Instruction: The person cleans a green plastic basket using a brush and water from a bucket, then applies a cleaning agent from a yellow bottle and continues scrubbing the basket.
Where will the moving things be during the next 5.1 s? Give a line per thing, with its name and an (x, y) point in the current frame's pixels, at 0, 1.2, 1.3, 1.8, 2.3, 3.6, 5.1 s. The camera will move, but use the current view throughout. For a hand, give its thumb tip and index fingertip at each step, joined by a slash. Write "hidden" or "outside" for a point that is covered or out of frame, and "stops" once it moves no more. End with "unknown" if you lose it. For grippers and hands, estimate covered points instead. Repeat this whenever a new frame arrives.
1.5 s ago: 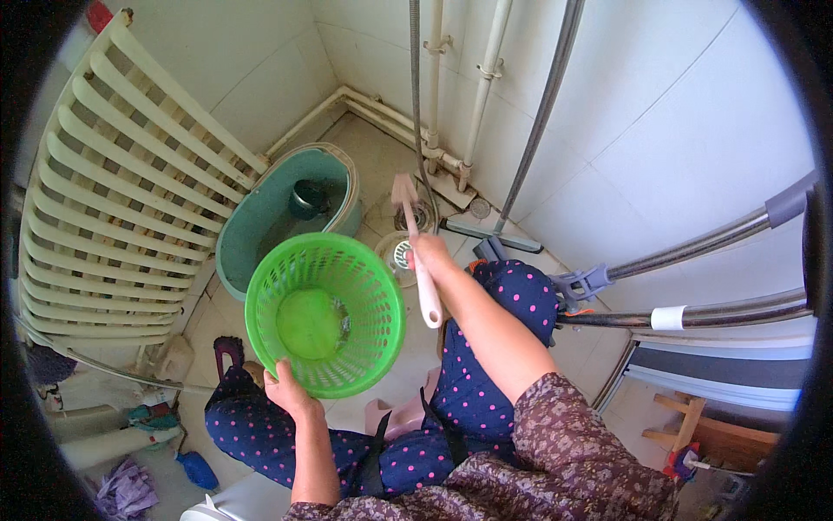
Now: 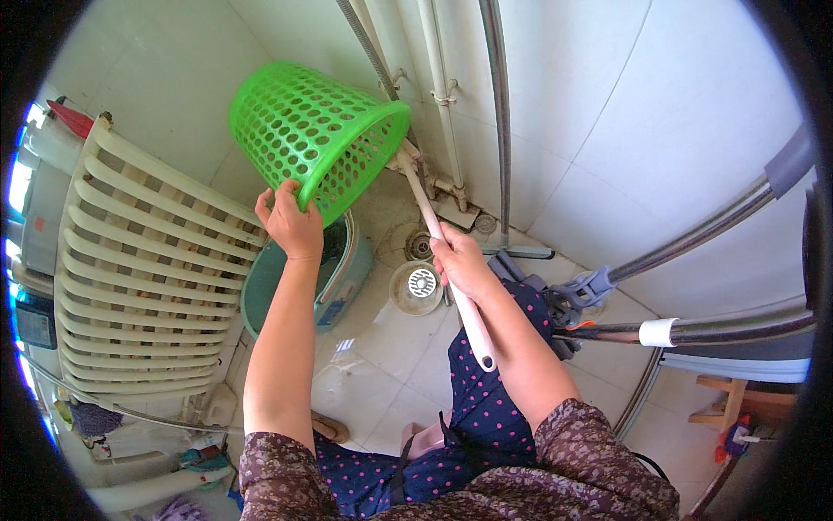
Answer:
green plastic basket: (316, 137) (241, 324) (262, 355) (345, 394) (354, 391) (352, 385) (350, 380)
long-handled pink brush: (440, 247) (411, 266) (405, 262) (406, 210) (441, 193) (444, 186) (444, 186)
dark teal cup: (331, 241) (331, 241) (331, 241) (331, 241) (331, 241) (331, 250) (286, 283)
left hand: (301, 194)/(294, 182) (216, 395)/(213, 387) (240, 425)/(237, 418) (335, 445)/(332, 444) (344, 436)/(341, 431) (349, 429)/(350, 425) (348, 411)/(350, 412)
right hand: (430, 241)/(428, 237) (409, 267)/(409, 270) (403, 260)/(405, 264) (412, 193)/(401, 205) (435, 192)/(435, 190) (336, 234)/(343, 238) (310, 279)/(313, 275)

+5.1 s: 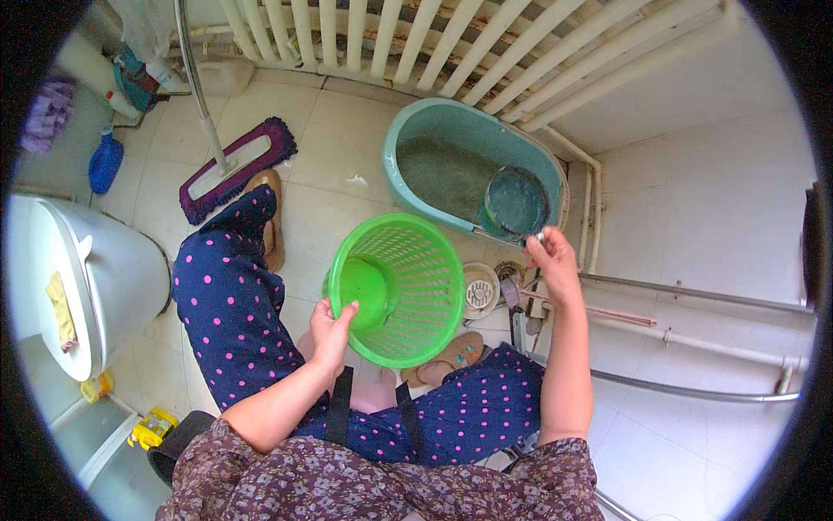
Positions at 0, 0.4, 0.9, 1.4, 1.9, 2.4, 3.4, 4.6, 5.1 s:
green plastic basket: (392, 290) (394, 290) (396, 286) (395, 293) (401, 297) (465, 273) (573, 207) (635, 222) (628, 219)
dark teal cup: (515, 204) (459, 289) (460, 294) (530, 222) (526, 206) (588, 245) (623, 276) (610, 254) (561, 176)
left hand: (352, 304)/(343, 298) (352, 302)/(346, 292) (350, 298)/(344, 289) (344, 303)/(342, 298) (343, 311)/(345, 308) (376, 264)/(382, 257) (581, 154)/(581, 129) (617, 206)/(637, 205) (601, 207)/(621, 210)
right hand: (528, 238)/(532, 242) (478, 318)/(489, 309) (475, 316)/(488, 307) (538, 252)/(540, 258) (532, 227)/(529, 234) (583, 268)/(578, 271) (615, 293)/(608, 298) (603, 264)/(603, 265) (583, 174)/(573, 174)

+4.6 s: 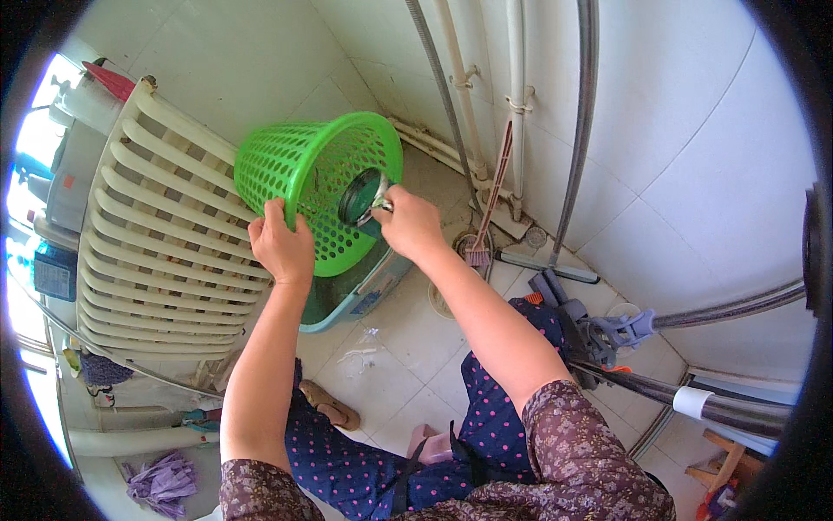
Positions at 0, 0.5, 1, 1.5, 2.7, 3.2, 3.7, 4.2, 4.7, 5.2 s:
green plastic basket: (319, 186) (317, 192) (324, 194) (307, 208) (263, 304) (267, 326) (278, 328) (271, 344) (315, 382) (329, 391)
dark teal cup: (367, 202) (337, 208) (345, 227) (409, 230) hidden hidden hidden (376, 238) stops
left hand: (293, 216)/(283, 203) (298, 227)/(291, 216) (297, 232)/(288, 219) (276, 256)/(267, 248) (249, 355)/(240, 357) (263, 373)/(255, 376) (272, 379)/(263, 382) (257, 393)/(248, 396) (283, 434)/(273, 430) (291, 438)/(285, 439)
right hand: (375, 212)/(388, 204) (336, 183)/(336, 192) (365, 208)/(369, 226) (407, 226)/(412, 215) (360, 217)/(358, 207) (319, 290)/(321, 286) (325, 290)/(324, 282) (390, 215)/(390, 213) (500, 231)/(504, 232) (513, 307)/(514, 308)

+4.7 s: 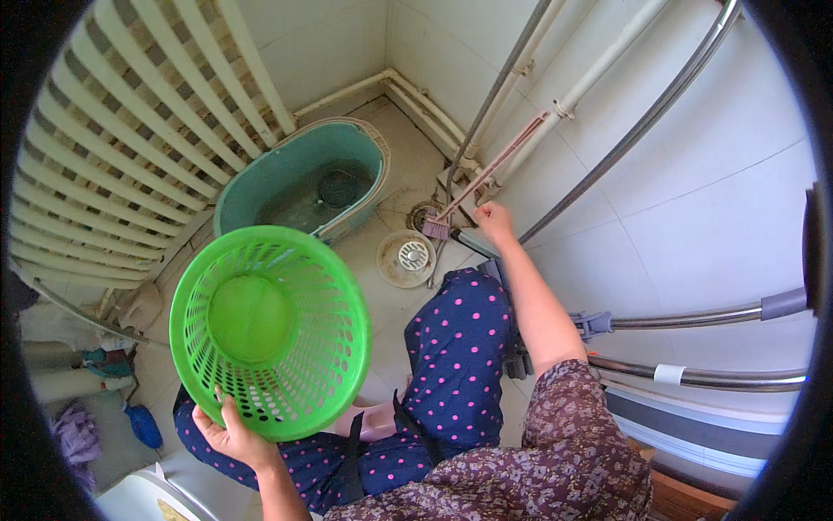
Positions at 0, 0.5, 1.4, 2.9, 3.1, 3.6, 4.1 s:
green plastic basket: (268, 332) (275, 345) (255, 335) (303, 325) (299, 329) (299, 328) (307, 342)
long-handled pink brush: (485, 175) (485, 175) (485, 175) (485, 175) (494, 176) (488, 179) (515, 137)
left hand: (224, 398)/(211, 393) (233, 403)/(221, 403) (211, 382)/(203, 377) (270, 363)/(260, 368) (269, 365)/(261, 363) (265, 373)/(268, 371) (277, 377)/(280, 374)
right hand: (474, 210)/(476, 213) (457, 286)/(455, 287) (454, 325)/(456, 322) (470, 178)/(469, 169) (490, 180)/(493, 174) (487, 175)/(491, 175) (538, 137)/(543, 134)

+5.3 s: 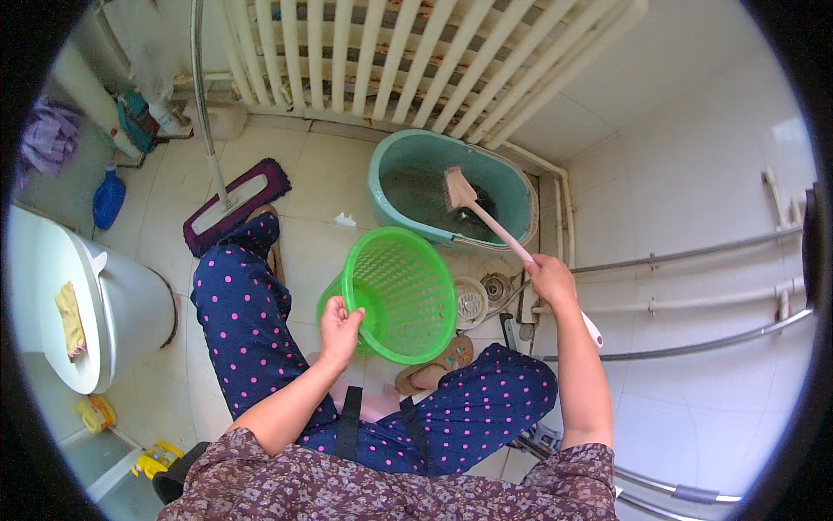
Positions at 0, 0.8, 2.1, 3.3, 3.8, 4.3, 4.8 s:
green plastic basket: (391, 297) (414, 299) (387, 283) (397, 307) stops
long-handled pink brush: (523, 254) (498, 336) (512, 289) (516, 305) (525, 316) (527, 324) (524, 326)
left hand: (359, 310)/(354, 301) (372, 300)/(370, 288) (342, 304)/(328, 301) (370, 254)/(344, 229) (372, 221)/(348, 194) (367, 207)/(347, 179) (363, 213)/(353, 186)
right hand: (531, 263)/(531, 260) (513, 361)/(514, 358) (513, 333)/(505, 334) (513, 343)/(508, 346) (521, 350)/(515, 353) (521, 354)/(513, 354) (515, 358)/(507, 360)

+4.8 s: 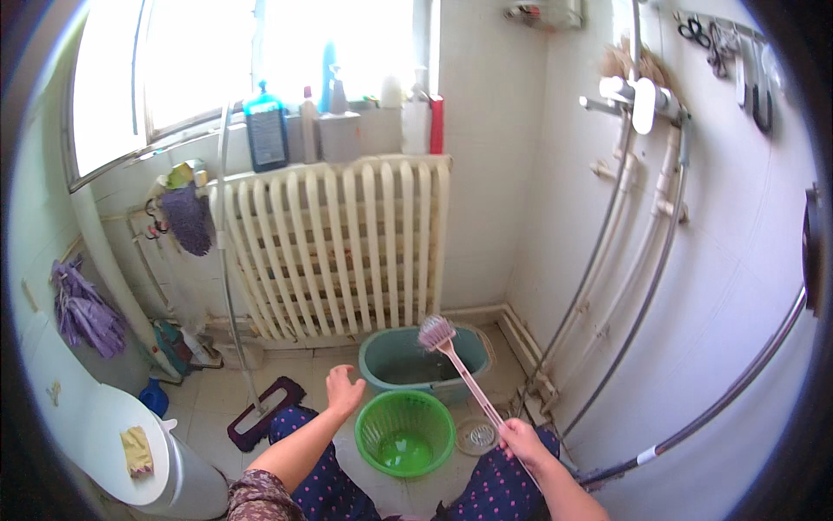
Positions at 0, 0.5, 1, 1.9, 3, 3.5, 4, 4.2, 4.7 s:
long-handled pink brush: (482, 399) (472, 413) (488, 410) (485, 400) (440, 378) (438, 383) (426, 382) (435, 388) (454, 404)
yellow pump bottle: hidden hidden hidden hidden hidden hidden outside outside (269, 466)
left hand: (360, 382)/(349, 369) (353, 390)/(346, 379) (343, 385)/(330, 371) outside unknown
right hand: (498, 426)/(497, 433) (479, 433)/(478, 438) (491, 425)/(491, 427) (483, 404)/(483, 409) (437, 377)/(443, 385) (433, 380)/(436, 386) (422, 383)/(428, 391) (431, 393)/(437, 401) (452, 417)/(456, 424)

